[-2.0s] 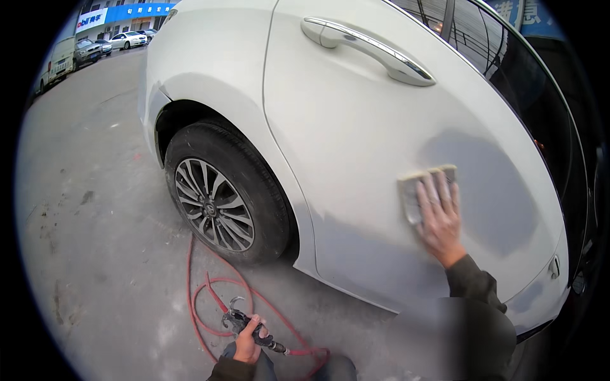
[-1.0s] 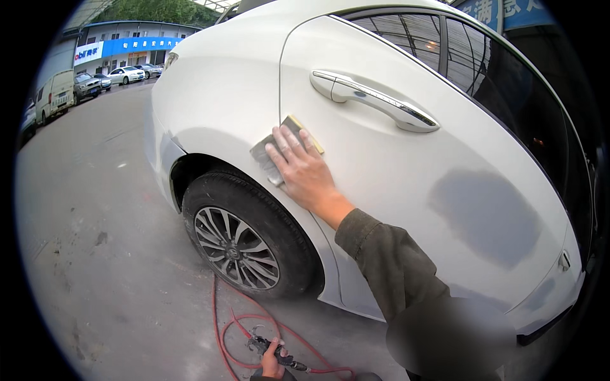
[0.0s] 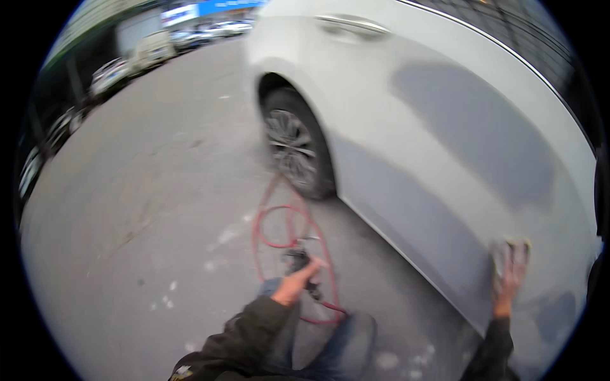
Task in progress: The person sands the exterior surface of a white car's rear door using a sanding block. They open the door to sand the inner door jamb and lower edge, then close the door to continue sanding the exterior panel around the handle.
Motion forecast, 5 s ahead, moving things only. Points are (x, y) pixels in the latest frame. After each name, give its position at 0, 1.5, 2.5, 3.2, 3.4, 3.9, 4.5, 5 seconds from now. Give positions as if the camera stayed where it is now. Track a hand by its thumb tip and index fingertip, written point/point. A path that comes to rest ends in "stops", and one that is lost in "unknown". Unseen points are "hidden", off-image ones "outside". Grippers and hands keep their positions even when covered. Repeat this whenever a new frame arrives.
yellow and gray sanding sponge: (509, 257) hidden hidden hidden hidden (547, 349) (530, 286) (526, 246)
air blow gun with red nozzle and hose: (300, 262) (379, 365) (405, 208) (338, 317) (403, 297) (364, 98) (450, 77) (280, 19)
left hand: (315, 261)/(319, 267) (383, 372)/(360, 375) (430, 219)/(395, 245) (350, 335)/(320, 339) (418, 310)/(380, 310) (389, 102)/(362, 125) (452, 77)/(431, 72) (291, 19)/(272, 33)

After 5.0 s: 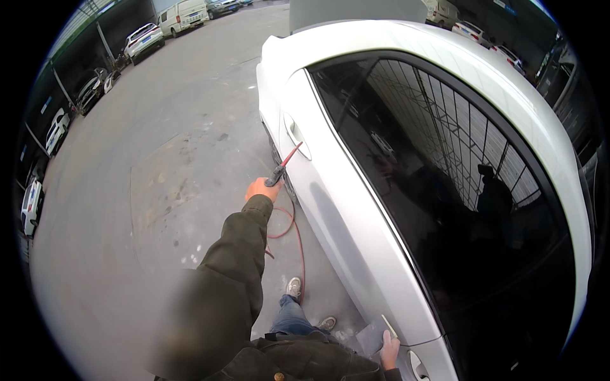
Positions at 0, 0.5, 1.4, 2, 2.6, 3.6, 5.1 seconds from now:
yellow and gray sanding sponge: (380, 332) (374, 318) (368, 310) (362, 339) outside (375, 371) hidden
air blow gun with red nozzle and hose: (276, 174) (286, 253) (231, 131) (285, 301) (261, 307) (229, 344) (217, 369)
white car front door: (448, 367) (448, 367) (448, 367) (448, 367) (448, 367) outside outside
left hand: (282, 182)/(271, 188) (286, 259)/(279, 258) (237, 136)/(228, 143) (283, 306)/(276, 301) (263, 314)/(254, 308) (233, 347)/(225, 341) (216, 369)/(216, 365)
right hand: (386, 331)/(385, 345) (371, 315)/(376, 315) (358, 310)/(365, 308) (363, 340)/(360, 356) outside (366, 379)/(376, 377) outside

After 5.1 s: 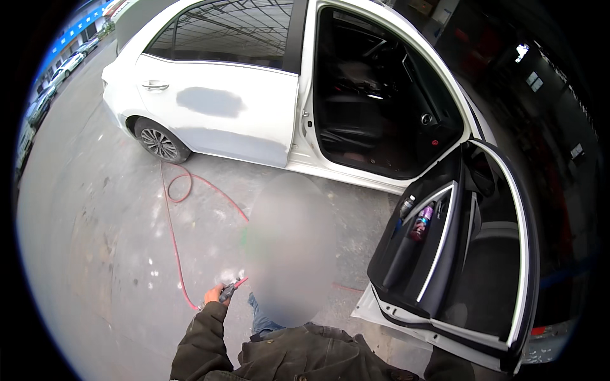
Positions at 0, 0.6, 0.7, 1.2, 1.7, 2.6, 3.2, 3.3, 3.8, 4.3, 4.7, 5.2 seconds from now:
yellow and gray sanding sponge: hidden hidden hidden (345, 273) (325, 208) (295, 194) (296, 152) (301, 123) (300, 95) (301, 93) (301, 98) (300, 92)
air blow gun with red nozzle and hose: (229, 291) (211, 274) (224, 272) (211, 235) (237, 225) (275, 185) (266, 187) (263, 188) (247, 194) stops
white car front door: (452, 250) (435, 216) stops
left hand: (228, 292)/(224, 288) (219, 275)/(210, 278) (220, 271)/(212, 274) (218, 236)/(213, 239) (247, 224)/(242, 227) (286, 187)/(282, 187) (276, 187)/(274, 188) (272, 188)/(270, 189) (256, 192)/(253, 192) stops
right hand: (429, 320)/(435, 314) (407, 358)/(413, 356) (391, 368)/(394, 369) (347, 271)/(348, 275) (327, 204)/(323, 203) (292, 189)/(289, 191) (294, 151)/(294, 153) (299, 121)/(300, 122) (300, 97)/(300, 92) (299, 93)/(301, 90) (299, 96)/(302, 94) (298, 93)/(301, 88)

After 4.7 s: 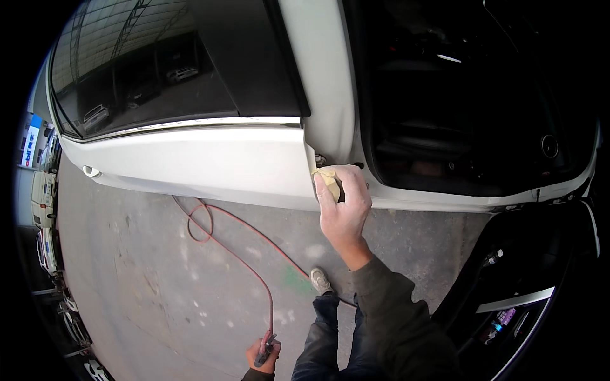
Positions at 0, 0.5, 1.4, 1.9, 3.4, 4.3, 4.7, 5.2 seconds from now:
yellow and gray sanding sponge: (328, 182) (322, 165) (325, 152) (323, 159) (332, 201) (323, 173) (336, 208) (329, 206)
air blow gun with red nozzle and hose: (265, 351) (265, 348) (266, 343) (272, 344) (264, 265) (265, 275) (271, 275) (266, 282)
left hand: (276, 344)/(277, 348) (277, 342)/(274, 339) (277, 341)/(277, 343) (286, 340)/(281, 336) (274, 262)/(275, 264) (276, 271)/(277, 273) (284, 271)/(284, 273) (278, 277)/(278, 279)
right hand: (320, 175)/(329, 168) (316, 165)/(321, 154) (314, 148)/(318, 142) (314, 160)/(320, 151) (328, 197)/(330, 197) (315, 175)/(318, 170) (333, 204)/(335, 204) (327, 205)/(329, 202)

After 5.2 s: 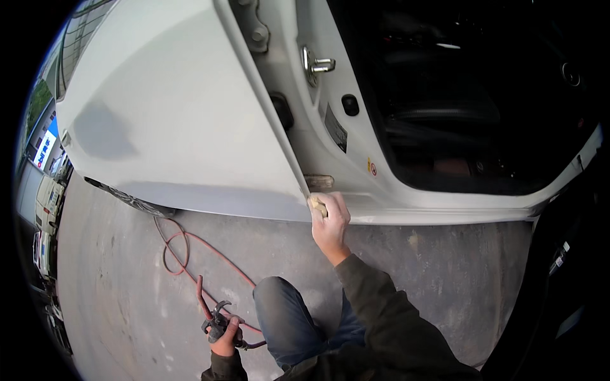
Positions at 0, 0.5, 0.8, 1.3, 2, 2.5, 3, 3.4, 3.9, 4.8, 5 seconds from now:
yellow and gray sanding sponge: (318, 206) (312, 201) (310, 215) (316, 233) (305, 239) (310, 226) (307, 220) (300, 219) (312, 225) (300, 209) (305, 216)
air blow gun with red nozzle and hose: (215, 324) (212, 324) (207, 326) (207, 328) (216, 324) (217, 328) (218, 325) (218, 327) (224, 325) (223, 335) (221, 334)
left hand: (234, 320)/(237, 324) (231, 320)/(232, 324) (224, 320)/(227, 325) (226, 323)/(228, 328) (236, 321)/(236, 325) (237, 323)/(238, 327) (238, 322)/(239, 327) (238, 325)/(240, 330) (244, 322)/(246, 326) (242, 330)/(243, 332) (242, 330)/(243, 332)
right hand: (315, 203)/(317, 197) (309, 199)/(309, 192) (308, 212)/(310, 205) (312, 232)/(317, 232) (309, 223)/(306, 226) (308, 223)/(312, 219) (309, 222)/(309, 213) (299, 219)/(301, 212) (307, 226)/(312, 217) (302, 208)/(300, 200) (308, 214)/(304, 206)

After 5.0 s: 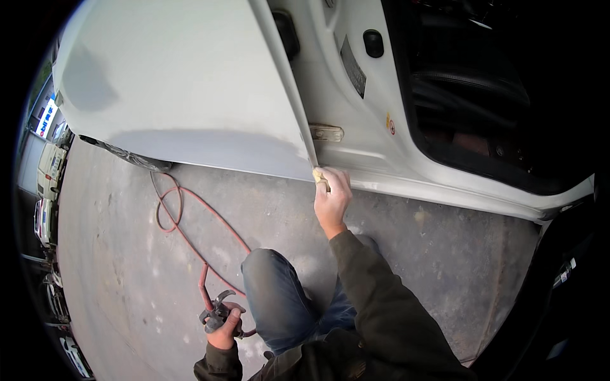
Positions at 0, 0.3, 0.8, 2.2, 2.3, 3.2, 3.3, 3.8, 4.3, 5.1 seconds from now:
yellow and gray sanding sponge: (321, 179) (317, 173) (325, 165) (323, 160) (323, 154) outside hidden hidden (330, 130) (302, 196)
air blow gun with red nozzle and hose: (214, 314) (216, 312) (215, 313) (219, 308) (219, 308) (229, 298) (231, 299) (236, 297) (234, 304) (204, 316)
left hand: (238, 310)/(240, 311) (237, 310)/(238, 312) (235, 310)/(235, 312) (237, 305)/(240, 309) (239, 306)/(241, 309) (248, 297)/(247, 299) (250, 297)/(247, 300) (254, 298)/(251, 302) (253, 304)/(249, 306) (225, 312)/(225, 314)
right hand: (324, 177)/(321, 168) (323, 175)/(319, 166) (323, 165)/(325, 155) (324, 156)/(324, 145) (325, 152)/(327, 141) unknown

